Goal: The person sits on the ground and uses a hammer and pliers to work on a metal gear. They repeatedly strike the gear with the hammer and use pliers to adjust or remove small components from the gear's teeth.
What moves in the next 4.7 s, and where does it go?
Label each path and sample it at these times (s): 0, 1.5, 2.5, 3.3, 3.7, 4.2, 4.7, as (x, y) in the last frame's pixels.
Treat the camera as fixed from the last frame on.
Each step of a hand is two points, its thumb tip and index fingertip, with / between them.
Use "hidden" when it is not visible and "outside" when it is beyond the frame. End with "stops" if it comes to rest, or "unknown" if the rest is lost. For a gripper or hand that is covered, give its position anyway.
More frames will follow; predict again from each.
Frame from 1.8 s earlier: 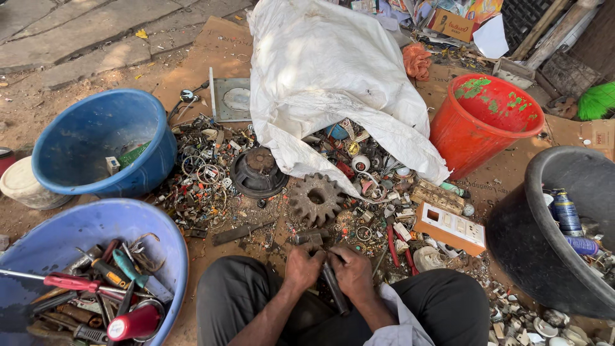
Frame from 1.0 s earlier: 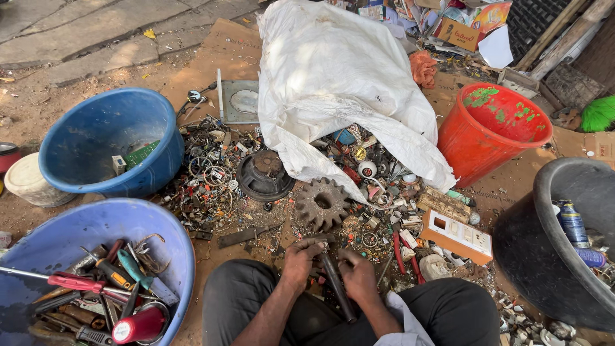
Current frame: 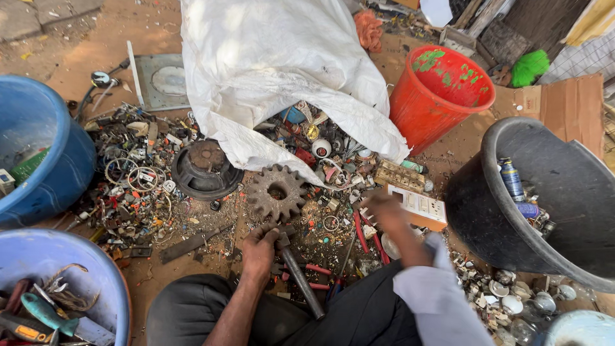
steel hammer: (291, 263) (290, 267) (296, 262) (298, 221) (292, 221) stops
left hand: (275, 231)/(279, 228) (272, 214)/(270, 208) (262, 212)/(255, 195) (254, 221)/(252, 199) (251, 219)/(252, 203) stops
right hand: (372, 206)/(368, 198) (291, 249)/(291, 239) (288, 266)/(288, 274) (293, 228)/(302, 205) (292, 232)/(300, 208) (291, 237)/(300, 214) (290, 237)/(299, 211)

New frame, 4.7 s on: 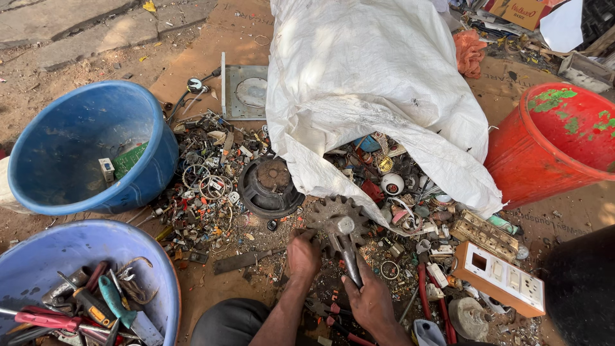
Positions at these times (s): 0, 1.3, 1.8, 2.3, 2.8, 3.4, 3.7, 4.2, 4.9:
steel hammer: (350, 254) (358, 258) (357, 268) (368, 269) (372, 276) (363, 266) stops
thin metal ring: (389, 270) (389, 270) (389, 270) (389, 270) (389, 270) (389, 270) (377, 276) (354, 286) hidden
left hand: (309, 243)/(314, 232) (313, 244)/(313, 232) (338, 273)/(341, 260) (313, 238)/(312, 229) (362, 283)/(364, 266) (321, 265)/(314, 249) (317, 263)/(312, 251) (342, 288)/(346, 283) (306, 249)/(297, 235)
right hand: (346, 280)/(359, 252) (353, 277)/(363, 259) (358, 270)/(359, 262) (366, 286)/(358, 293) (388, 266)/(362, 272) (416, 263)/(411, 260) (397, 279)/(395, 279) (361, 291)/(357, 292) (401, 255)/(399, 247)

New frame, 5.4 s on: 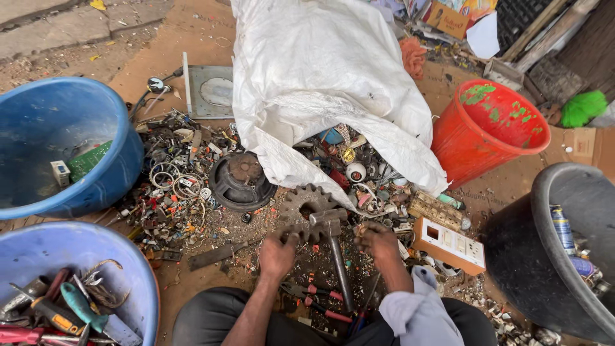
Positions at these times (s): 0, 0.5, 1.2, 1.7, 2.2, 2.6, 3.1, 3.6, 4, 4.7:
steel hammer: (335, 248) (335, 248) (335, 248) (336, 243) (341, 237) (339, 229) (336, 231) (332, 231) (331, 233) (330, 241)
small copper and metal scrap part: (361, 230) (327, 259) (313, 242) (304, 224) (302, 225) hidden hidden hidden hidden hidden
left hand: (296, 236)/(292, 230) (321, 258)/(323, 258) (313, 245)/(310, 237) (299, 223)/(300, 220) (295, 226)/(295, 222) (292, 226)/(294, 220) (295, 225)/(293, 220) (292, 226)/(290, 223) stops
right hand: (364, 231)/(362, 225) (329, 261)/(327, 251) (337, 246)/(335, 237) (325, 251)/(326, 252) (331, 245)/(338, 240) (335, 239)/(343, 232) (334, 244)/(344, 226) (329, 242)/(341, 225) (330, 246)/(341, 228) (326, 252)/(335, 231)

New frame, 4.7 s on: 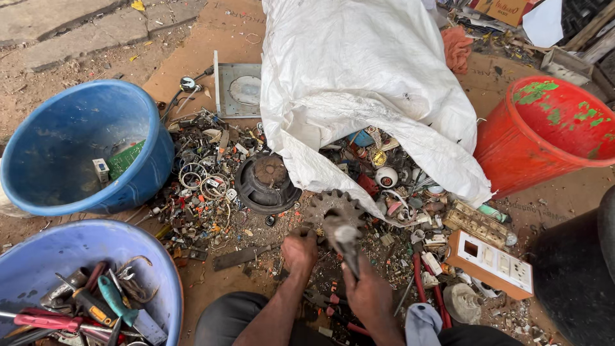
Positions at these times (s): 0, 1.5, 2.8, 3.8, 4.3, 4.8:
steel hammer: (350, 255) (352, 253) (345, 248) (341, 247) (340, 240) (355, 262)
left hand: (310, 236)/(309, 233) (315, 235)/(315, 228) (312, 243)/(314, 236) (313, 234)/(313, 234) (314, 231)/(315, 234) (318, 231)/(323, 232)
right hand: (345, 267)/(356, 245) (345, 258)/(359, 239) (341, 255)/(356, 235) (345, 266)/(354, 245) (340, 259)/(351, 239) (343, 270)/(346, 272)

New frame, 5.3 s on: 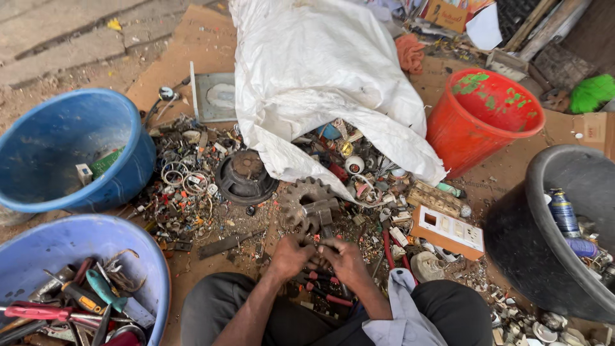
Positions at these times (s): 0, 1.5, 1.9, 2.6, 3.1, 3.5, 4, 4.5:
red and black handled pliers: (315, 283) (315, 283) (314, 283) (312, 283) (319, 271) (311, 268) (310, 267) (298, 268)
small copper and metal scrap part: (317, 247) (316, 258) (315, 259) (295, 240) (281, 228) (287, 227) stops
left hand: (314, 247)/(316, 249) (311, 256)/(315, 253) (311, 256)/(316, 254) (306, 248)/(306, 240) (282, 228)/(285, 221) (285, 227)/(287, 221) (285, 227)/(285, 221) (281, 224)/(278, 221)
right hand: (321, 250)/(319, 244) (320, 266)/(319, 263) (320, 262)/(312, 261) (321, 290)/(321, 289) (316, 283)/(318, 277) (308, 283)/(303, 275) (305, 278)/(304, 277) (293, 280)/(289, 277)

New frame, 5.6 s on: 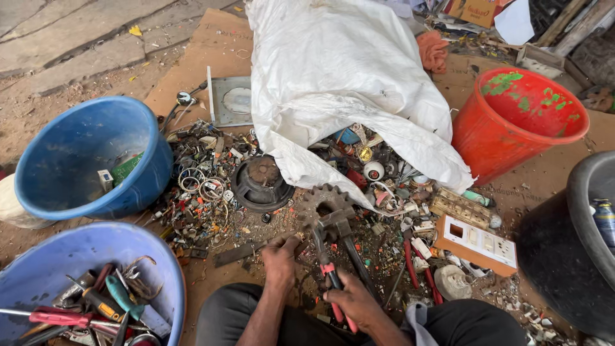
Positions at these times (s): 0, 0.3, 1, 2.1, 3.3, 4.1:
red and black handled pliers: (328, 270) (323, 274) (319, 272) (317, 272) (319, 270) (348, 252)
left hand: (297, 235)/(298, 231) (296, 234)/(299, 232) (299, 238)/(299, 235) (296, 232)/(297, 232) (298, 233)/(297, 235) (320, 245)/(321, 243)
right hand: (327, 294)/(324, 275) (323, 300)/(319, 284) (319, 299)/(317, 277) (316, 299)/(311, 282) (325, 298)/(323, 268) (345, 277)/(342, 269)

